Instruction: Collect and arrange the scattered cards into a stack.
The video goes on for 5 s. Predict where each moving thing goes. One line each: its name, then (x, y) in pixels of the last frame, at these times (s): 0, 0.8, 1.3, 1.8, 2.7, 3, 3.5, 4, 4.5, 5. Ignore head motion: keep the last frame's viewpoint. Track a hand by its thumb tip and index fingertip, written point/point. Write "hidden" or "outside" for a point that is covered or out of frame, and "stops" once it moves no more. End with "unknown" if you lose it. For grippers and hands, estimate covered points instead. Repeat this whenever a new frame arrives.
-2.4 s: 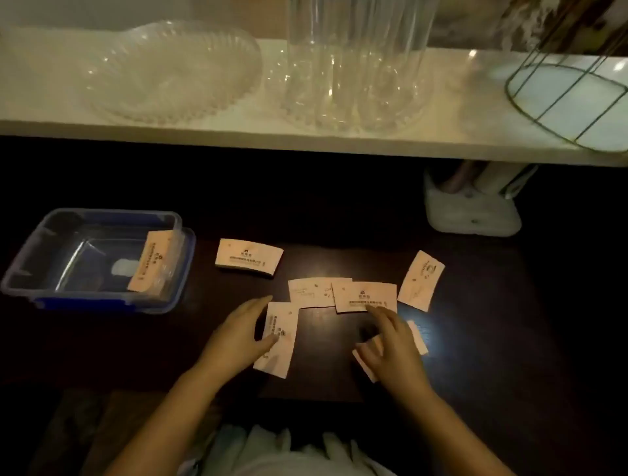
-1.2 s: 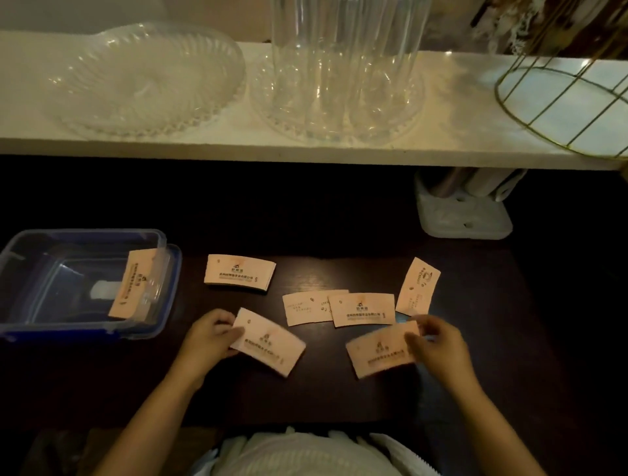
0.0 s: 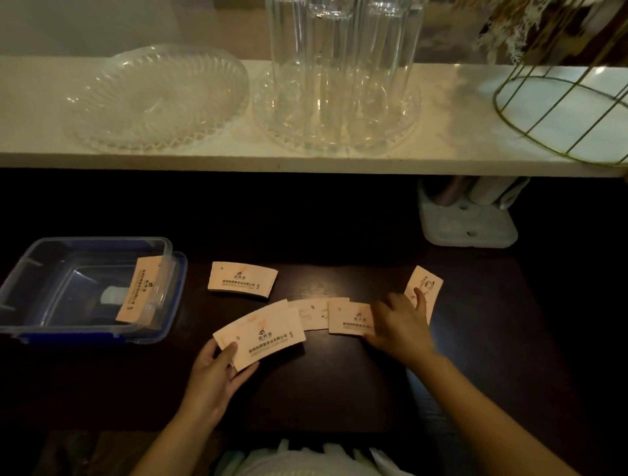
pink printed card (growing into a stack): (258, 334) (255, 335) (241, 337) (250, 329) (276, 334) (272, 332) (279, 318) (305, 338) (308, 333) (310, 338)
pink printed card: (316, 313) (316, 313) (329, 322) (335, 327) hidden hidden hidden hidden hidden hidden
pink printed card: (423, 292) (423, 292) (423, 292) (423, 292) (416, 296) (417, 299) (334, 324) hidden hidden hidden
left hand: (236, 343)/(236, 327) (235, 351)/(230, 330) (222, 354)/(216, 334) (232, 343)/(227, 324) (255, 346)/(249, 327) (249, 347)/(243, 328) (262, 334)/(259, 315) (270, 338)/(289, 326) (271, 314)/(284, 313) (278, 324)/(278, 309)
right hand: (364, 330)/(376, 307) (348, 329)/(357, 294) (338, 329)/(342, 302) (342, 319)/(340, 317) (402, 323)/(422, 279) (412, 333)/(416, 309) (359, 329)/(356, 326) (325, 343)/(344, 286) (327, 345)/(331, 320) (331, 347)/(334, 312)

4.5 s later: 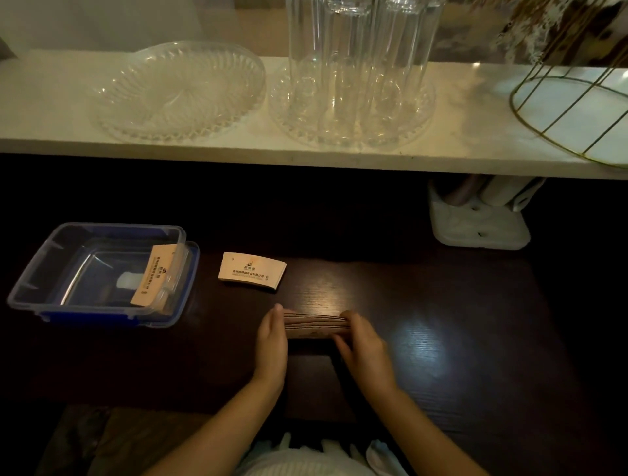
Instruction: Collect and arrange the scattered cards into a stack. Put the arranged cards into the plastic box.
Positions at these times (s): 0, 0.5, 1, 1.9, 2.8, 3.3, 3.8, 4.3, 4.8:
pink printed card (growing into a stack): (315, 324) (316, 330) (310, 326) (255, 268) (282, 309) (290, 315) (289, 321) (282, 298) (253, 295)
left hand: (279, 304)/(292, 304) (286, 314)/(286, 300) (299, 343)/(289, 311) (232, 264)/(220, 251) (253, 297)/(258, 295) (263, 300)/(268, 284) (267, 324)/(263, 293) (268, 300)/(273, 295) (244, 294)/(245, 288)
right hand: (332, 337)/(338, 312) (337, 340)/(341, 304) (336, 328)/(337, 303) (271, 264)/(287, 266) (300, 323)/(309, 288) (312, 327)/(321, 293) (308, 332)/(311, 311) (286, 322)/(292, 318) (265, 293)/(263, 294)

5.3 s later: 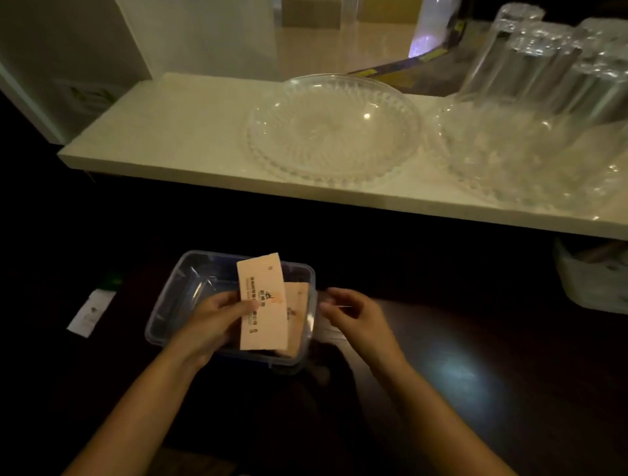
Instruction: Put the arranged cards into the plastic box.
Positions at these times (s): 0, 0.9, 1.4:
pink printed card (growing into a stack): (263, 302) (257, 314) (257, 316)
right hand: (320, 307)/(326, 286) (276, 327)/(280, 294) (277, 329)/(281, 293)

